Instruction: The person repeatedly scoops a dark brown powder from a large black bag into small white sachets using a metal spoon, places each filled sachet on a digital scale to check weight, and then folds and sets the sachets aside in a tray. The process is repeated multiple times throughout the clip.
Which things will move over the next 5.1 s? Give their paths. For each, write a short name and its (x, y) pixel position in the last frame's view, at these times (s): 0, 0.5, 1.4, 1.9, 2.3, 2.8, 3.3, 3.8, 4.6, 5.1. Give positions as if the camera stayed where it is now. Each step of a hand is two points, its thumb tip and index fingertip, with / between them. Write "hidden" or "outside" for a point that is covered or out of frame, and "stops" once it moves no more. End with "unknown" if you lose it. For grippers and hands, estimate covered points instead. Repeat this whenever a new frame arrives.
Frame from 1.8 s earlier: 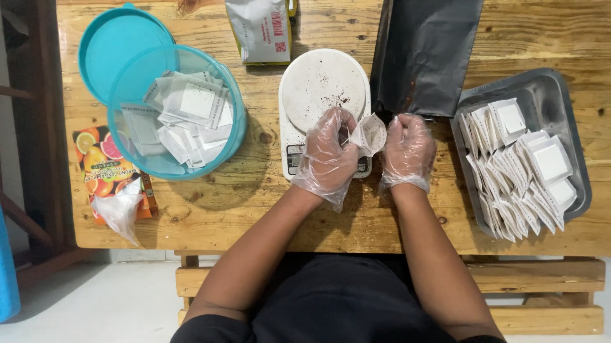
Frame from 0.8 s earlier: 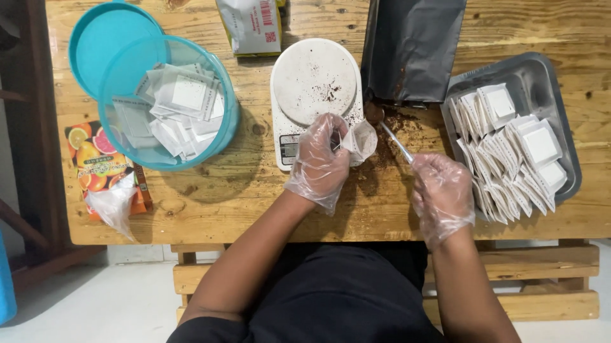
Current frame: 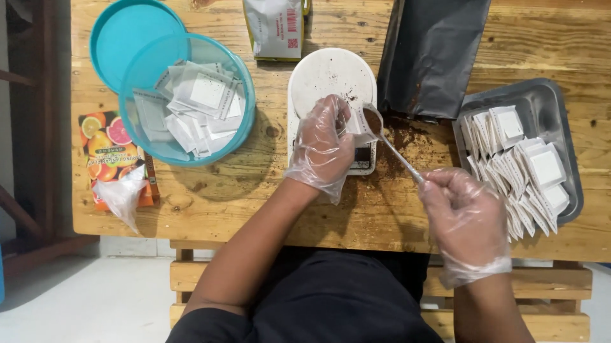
white filter sachet: (363, 125) (370, 132) (360, 130) (375, 131) (376, 129) (376, 129) (374, 130) (365, 138) (365, 134) (370, 138)
long metal spoon: (396, 152) hidden hidden hidden hidden hidden (415, 122) (415, 145) (406, 158) (373, 142)
left hand: (344, 132)/(346, 124) (347, 138)/(354, 127) (339, 141)/(344, 123) (352, 141)/(358, 126) (355, 140)/(362, 125) (355, 140)/(362, 124) (353, 137)/(359, 126) (344, 147)/(348, 134) (342, 140)/(345, 130) (346, 144)/(355, 127)
right hand: (426, 184)/(420, 184) (383, 154)/(374, 147) (433, 142)/(429, 132) (416, 126)/(417, 125) (423, 119)/(429, 120) (410, 119)/(409, 125) (418, 139)/(410, 129) (446, 167)/(437, 158) (440, 182)/(428, 180) (395, 165)/(383, 150)

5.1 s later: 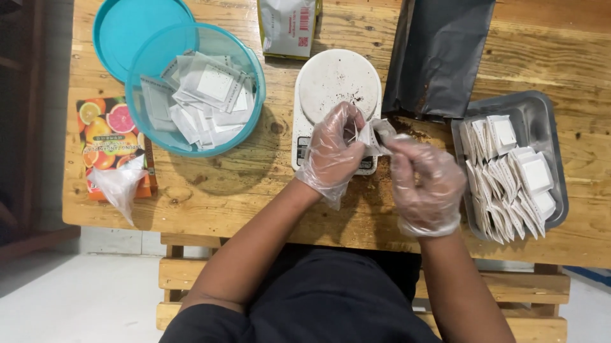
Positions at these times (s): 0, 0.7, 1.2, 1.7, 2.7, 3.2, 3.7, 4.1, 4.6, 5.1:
white filter sachet: (377, 136) (368, 136) (370, 138) (367, 137) (385, 127) (396, 121) (409, 122) (391, 122) (375, 123) (399, 135)
long metal spoon: (384, 139) (452, 159) (444, 142) (417, 141) (413, 135) (462, 146) (423, 153) (466, 159) (405, 123) hidden
left hand: (353, 142)/(363, 125) (346, 140)/(352, 125) (348, 143)/(353, 128) (345, 145)/(351, 129) (362, 135)/(368, 118) (372, 130)/(380, 112) (386, 127)/(394, 112) (367, 129)/(377, 113) (355, 132)/(363, 110) (379, 129)/(400, 114)
right hand: (404, 162)/(394, 147) (492, 166)/(491, 158) (449, 154)/(438, 148) (424, 162)/(412, 159) (423, 152)/(416, 144) (483, 168)/(475, 163) (432, 186)/(421, 179) (468, 190)/(452, 184) (409, 130)/(426, 114) (378, 138)/(399, 112)

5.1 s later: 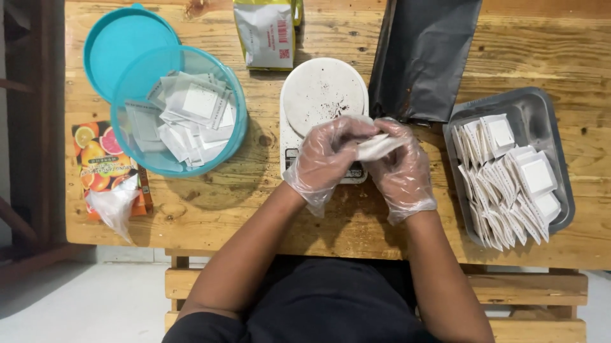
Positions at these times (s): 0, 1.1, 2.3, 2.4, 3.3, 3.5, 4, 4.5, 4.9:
white filter sachet: (378, 147) (322, 100) (321, 101) (322, 100) (346, 123) (354, 142) (365, 146) (377, 147) (368, 149)
left hand: (356, 142)/(376, 126) (299, 100)/(294, 94) (302, 109)/(297, 99) (307, 104)/(301, 91) (333, 131)/(325, 102) (351, 155)/(346, 123) (351, 152)/(356, 137) (360, 154)/(372, 136) (347, 147)/(352, 135)
right hand: (359, 149)/(379, 121) (342, 108)/(344, 105) (345, 116)/(348, 110) (336, 115)/(345, 107) (353, 128)/(363, 130) (359, 138)/(367, 139) (367, 166)/(379, 130) (382, 152)/(390, 122) (391, 156)/(389, 130)

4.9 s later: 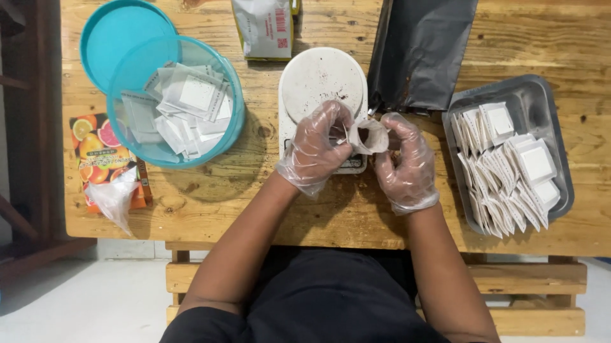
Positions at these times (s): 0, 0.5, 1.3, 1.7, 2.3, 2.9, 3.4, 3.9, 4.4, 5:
white filter sachet: (368, 137) (350, 140) (351, 142) (353, 142) (354, 139) (358, 139) (351, 129) (348, 119) (337, 115) (324, 116)
long metal spoon: hidden hidden hidden hidden (393, 125) (400, 143) (407, 150) (378, 148) (419, 143) (409, 155)
left hand: (346, 136)/(351, 124) (327, 142)/(332, 129) (328, 146)/(334, 131) (332, 143)/(337, 130) (333, 143)/(337, 130) (336, 145)/(341, 131) (330, 134)/(331, 123) (354, 126)/(332, 118) (322, 126)/(318, 115) (310, 127)/(306, 113)
right hand: (390, 145)/(388, 118) (372, 118)/(391, 126) (396, 122)/(400, 122) (406, 126)/(412, 122) (393, 142)/(392, 137) (414, 172)/(409, 162) (441, 191)/(430, 184) (388, 213)/(383, 205) (433, 207)/(425, 208) (411, 197)/(410, 192)

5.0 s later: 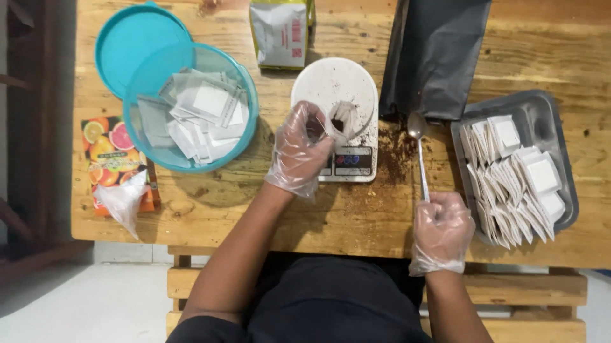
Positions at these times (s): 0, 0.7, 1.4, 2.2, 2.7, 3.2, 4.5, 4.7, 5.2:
white filter sachet: (341, 122) (400, 103) (401, 145) (392, 151) (391, 145) (385, 157) (359, 140) (357, 136) (355, 133)
long metal spoon: (421, 162) hidden hidden hidden hidden (413, 168) (412, 163) (395, 154) (385, 155)
large black bag: (433, 57) (444, 40) (442, 71) (429, 73) (428, 69) (432, 74) stops
left hand: (326, 133)/(324, 119) (396, 112)/(383, 104) (381, 160)/(387, 142) (372, 158)/(377, 143) (375, 158)/(379, 142) (370, 170)/(369, 155) (342, 150)/(339, 141) (353, 143)/(338, 135) (345, 141)/(337, 127)
right hand: (423, 203)/(422, 199) (414, 124)/(413, 118) (425, 138)/(415, 161) (418, 165)/(418, 172) (409, 166)/(408, 168) (419, 173)/(415, 175) (452, 200)/(440, 189) (427, 186)/(418, 182) (415, 191)/(407, 180)

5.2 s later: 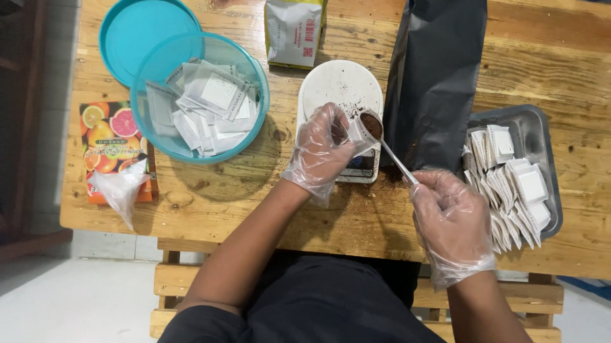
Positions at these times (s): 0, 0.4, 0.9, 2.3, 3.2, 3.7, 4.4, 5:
white filter sachet: (364, 133) (362, 134) (358, 142) (402, 200) (401, 203) (361, 169) (339, 96) (335, 105)
long metal spoon: (393, 156) (392, 158) (407, 169) (417, 180) hidden hidden hidden hidden
left hand: (353, 141)/(347, 127) (354, 142)/(346, 128) (344, 151)/(339, 138) (380, 200)/(385, 186) (390, 204)/(404, 195) (358, 168)/(353, 160) (334, 96)/(320, 92) (311, 131)/(304, 121)
right hand: (421, 192)/(413, 181) (417, 192)/(408, 182) (449, 205)/(434, 197) (419, 190)/(416, 182) (395, 206)/(410, 173) (369, 175)/(374, 166) (359, 99)/(360, 94) (378, 130)/(378, 123)

